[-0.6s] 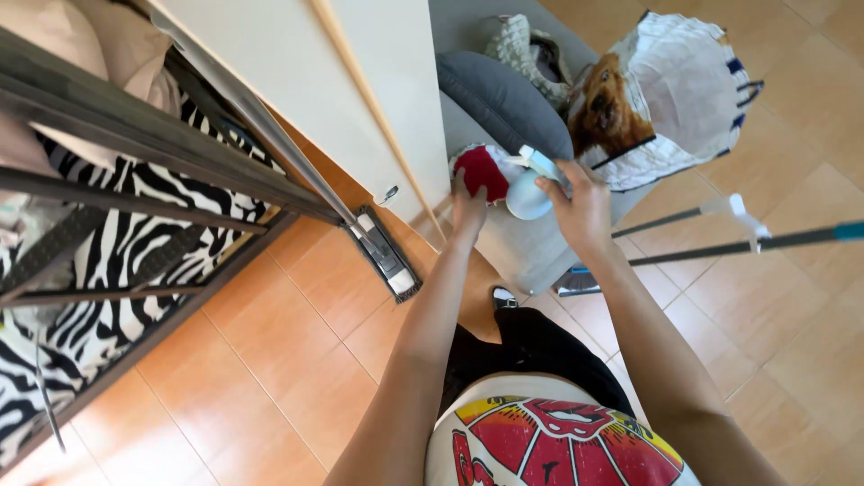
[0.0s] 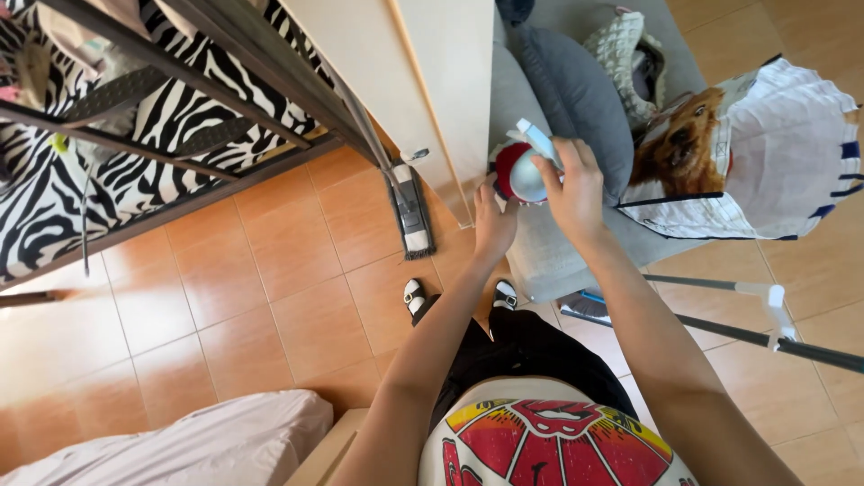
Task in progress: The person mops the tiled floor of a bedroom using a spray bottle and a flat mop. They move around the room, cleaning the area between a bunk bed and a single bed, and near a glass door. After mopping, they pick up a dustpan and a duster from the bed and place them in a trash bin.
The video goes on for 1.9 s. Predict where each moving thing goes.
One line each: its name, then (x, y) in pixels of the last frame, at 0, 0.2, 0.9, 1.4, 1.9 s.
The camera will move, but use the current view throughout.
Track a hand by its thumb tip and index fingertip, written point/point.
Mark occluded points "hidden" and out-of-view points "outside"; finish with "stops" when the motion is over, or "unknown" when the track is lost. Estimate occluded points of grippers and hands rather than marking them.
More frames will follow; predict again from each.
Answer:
left hand: (516, 200)/(492, 175) (526, 198)/(502, 172) (525, 207)/(499, 179) (379, 233)/(364, 220) (188, 277)/(179, 270)
right hand: (535, 159)/(548, 146) (532, 159)/(546, 143) (532, 197)/(532, 182) (385, 235)/(371, 232) (186, 275)/(165, 276)

